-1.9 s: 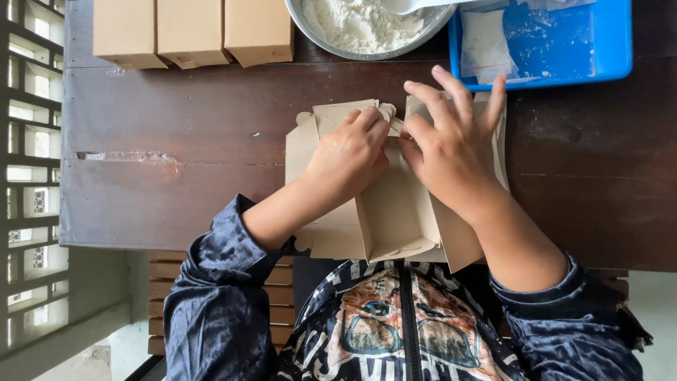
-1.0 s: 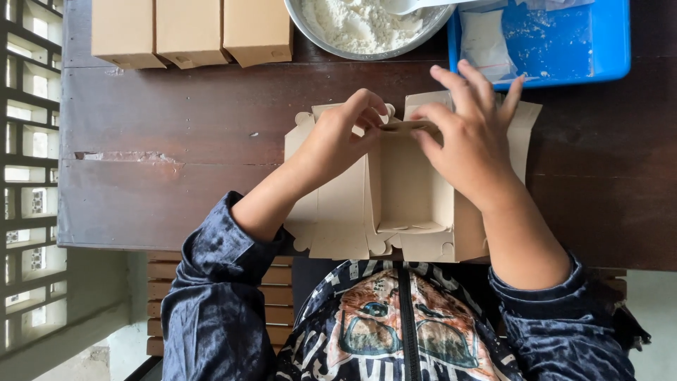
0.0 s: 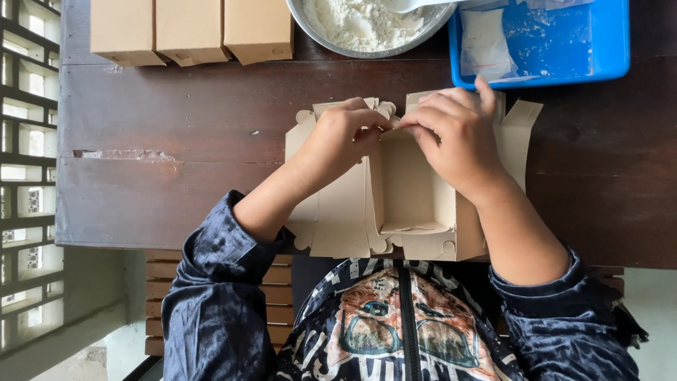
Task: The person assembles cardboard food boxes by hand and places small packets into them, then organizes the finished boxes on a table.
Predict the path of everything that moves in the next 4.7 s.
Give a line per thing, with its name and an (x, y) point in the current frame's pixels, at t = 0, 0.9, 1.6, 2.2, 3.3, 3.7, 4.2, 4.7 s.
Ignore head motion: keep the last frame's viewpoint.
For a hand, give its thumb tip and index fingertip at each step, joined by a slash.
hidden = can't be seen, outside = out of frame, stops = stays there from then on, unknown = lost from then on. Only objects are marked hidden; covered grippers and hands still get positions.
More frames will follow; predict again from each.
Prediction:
brown cardboard food box: (436, 182) (436, 186) (439, 186) (435, 180) (415, 193) (434, 107) (460, 129) (460, 116)
left hand: (372, 127)/(381, 126) (379, 136)/(396, 133) (388, 138)/(402, 112) (393, 146)/(397, 127) (386, 125)/(396, 90) (354, 101)/(345, 74) (394, 144)/(390, 142) (404, 146)/(396, 149)
right hand: (405, 122)/(408, 124) (402, 133)/(410, 132) (404, 136)/(413, 132) (547, 83)/(538, 86) (439, 112)/(433, 98) (451, 143)/(447, 121) (432, 154)/(438, 130) (427, 144)/(425, 129)

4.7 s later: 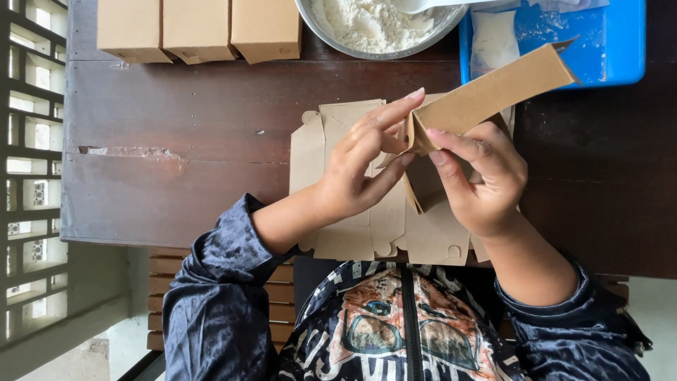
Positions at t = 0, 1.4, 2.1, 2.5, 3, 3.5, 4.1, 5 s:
brown cardboard food box: (471, 122) (472, 128) (475, 135) (470, 125) (474, 128) (471, 126) (476, 126) (482, 143)
left hand: (413, 151)/(405, 153) (404, 151)/(397, 150) (400, 149)/(390, 159) (408, 153)/(397, 154) (403, 146)/(393, 156) (407, 147)/(396, 152) (410, 151)/(402, 152) (427, 167)/(402, 154)
right hand: (436, 149)/(434, 134) (424, 154)/(434, 138) (421, 155)/(428, 139) (430, 155)/(436, 155) (420, 154)/(431, 158) (423, 155)/(436, 158) (432, 158)/(438, 163) (426, 152)/(424, 152)

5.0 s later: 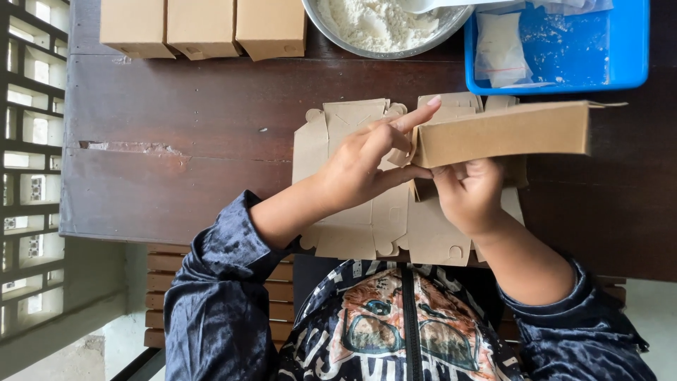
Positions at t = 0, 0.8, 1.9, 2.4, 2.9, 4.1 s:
brown cardboard food box: (489, 143) (445, 150) (428, 126) (390, 127) (375, 133) (376, 128)
left hand: (433, 166)/(408, 153) (374, 130)/(389, 76) (418, 180)/(421, 170) (427, 171)/(431, 146) (414, 156)/(423, 147) (412, 167)/(418, 160)
right hand: (431, 151)/(430, 151) (432, 154)/(424, 143) (522, 111)/(527, 110) (480, 142)/(484, 131) (451, 153)/(460, 150) (435, 165)/(448, 163)

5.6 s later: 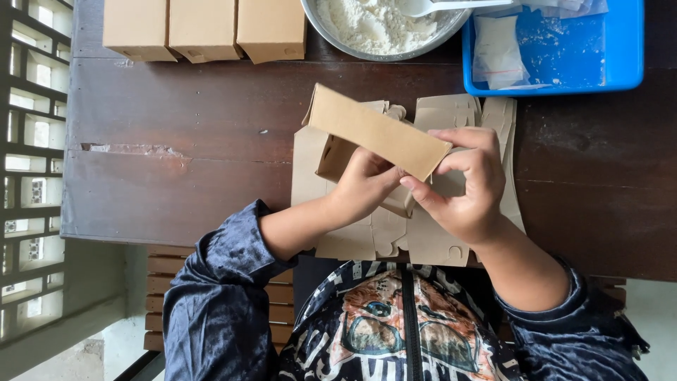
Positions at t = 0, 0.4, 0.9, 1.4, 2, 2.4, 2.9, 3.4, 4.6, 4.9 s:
brown cardboard food box: (376, 143) (401, 140) (433, 128) (439, 133) (432, 148) (431, 145) (429, 144) (426, 145) (399, 164) (401, 178)
left hand: (422, 165)/(428, 153) (434, 182)/(447, 155) (380, 124)/(392, 79) (360, 124)/(396, 82) (368, 149)/(396, 124) (356, 184)/(395, 143) (356, 177)/(391, 137) (366, 176)/(391, 130) (357, 116)/(343, 60) (352, 127)/(362, 107)
right hand: (406, 177)/(443, 173) (466, 138)/(493, 142) (520, 131)/(532, 135) (521, 120)/(531, 124) (484, 167)/(489, 136) (479, 177)/(476, 148) (469, 179)/(471, 151) (460, 178)/(464, 153) (466, 125)/(465, 72) (478, 108)/(458, 90)

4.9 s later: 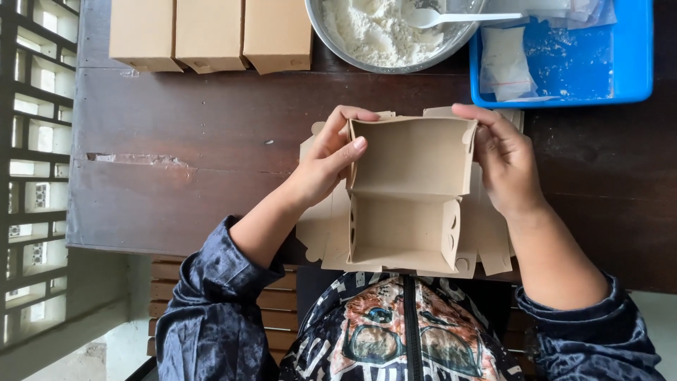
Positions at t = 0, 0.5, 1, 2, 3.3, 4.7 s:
brown cardboard food box: (407, 193) (409, 185) (408, 171) (405, 153) (412, 151) (412, 153)
small plastic packet of white powder: (506, 62) (506, 62) (506, 62) (442, 186) (437, 180) (437, 180)
small plastic packet of white powder: hidden hidden hidden (514, 78) (514, 78) (585, 65)
left hand: (359, 143)/(369, 122) (359, 126)/(372, 107) (355, 134)/(383, 115) (362, 134)/(374, 123) (365, 145)/(384, 124) (364, 144)/(384, 123)
right hand: (486, 124)/(465, 106) (523, 96)/(506, 93) (512, 78)/(528, 87) (443, 158)/(443, 156) (534, 104)/(543, 70) (612, 54)/(633, 56)

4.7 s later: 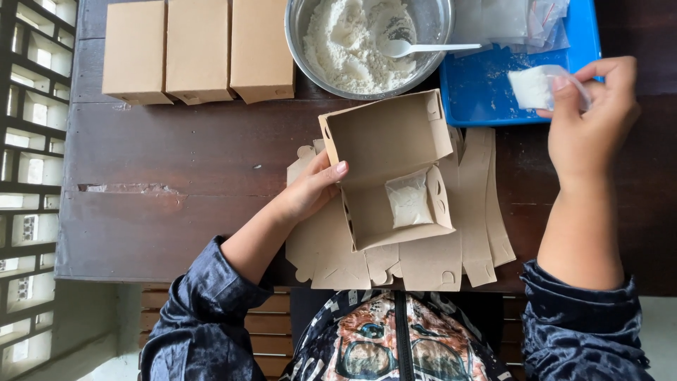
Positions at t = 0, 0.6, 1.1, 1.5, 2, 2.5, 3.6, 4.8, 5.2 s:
brown cardboard food box: (391, 173) (395, 173) (395, 174) (394, 175) (396, 175) (394, 176) (400, 169) (402, 187) (397, 189)
small plastic packet of white powder: (540, 88) (385, 223) (371, 217) (371, 216) (369, 217) (373, 214) (373, 214) hidden hidden
left hand: (346, 166)/(365, 145) (349, 168)/(363, 148) (352, 169)/(371, 149) (355, 171)/(372, 146) (354, 173)/(372, 148) (344, 170)/(362, 143) (342, 161)/(337, 142) (349, 214)/(348, 189) (347, 215)/(344, 188)
right hand: (563, 77)/(581, 78) (394, 209)/(394, 204) (376, 200)/(367, 192) (385, 202)/(378, 202) (388, 210)/(380, 214) (486, 119)/(496, 86) (474, 154)/(468, 123) (460, 213)/(449, 202) (455, 215)/(443, 206)

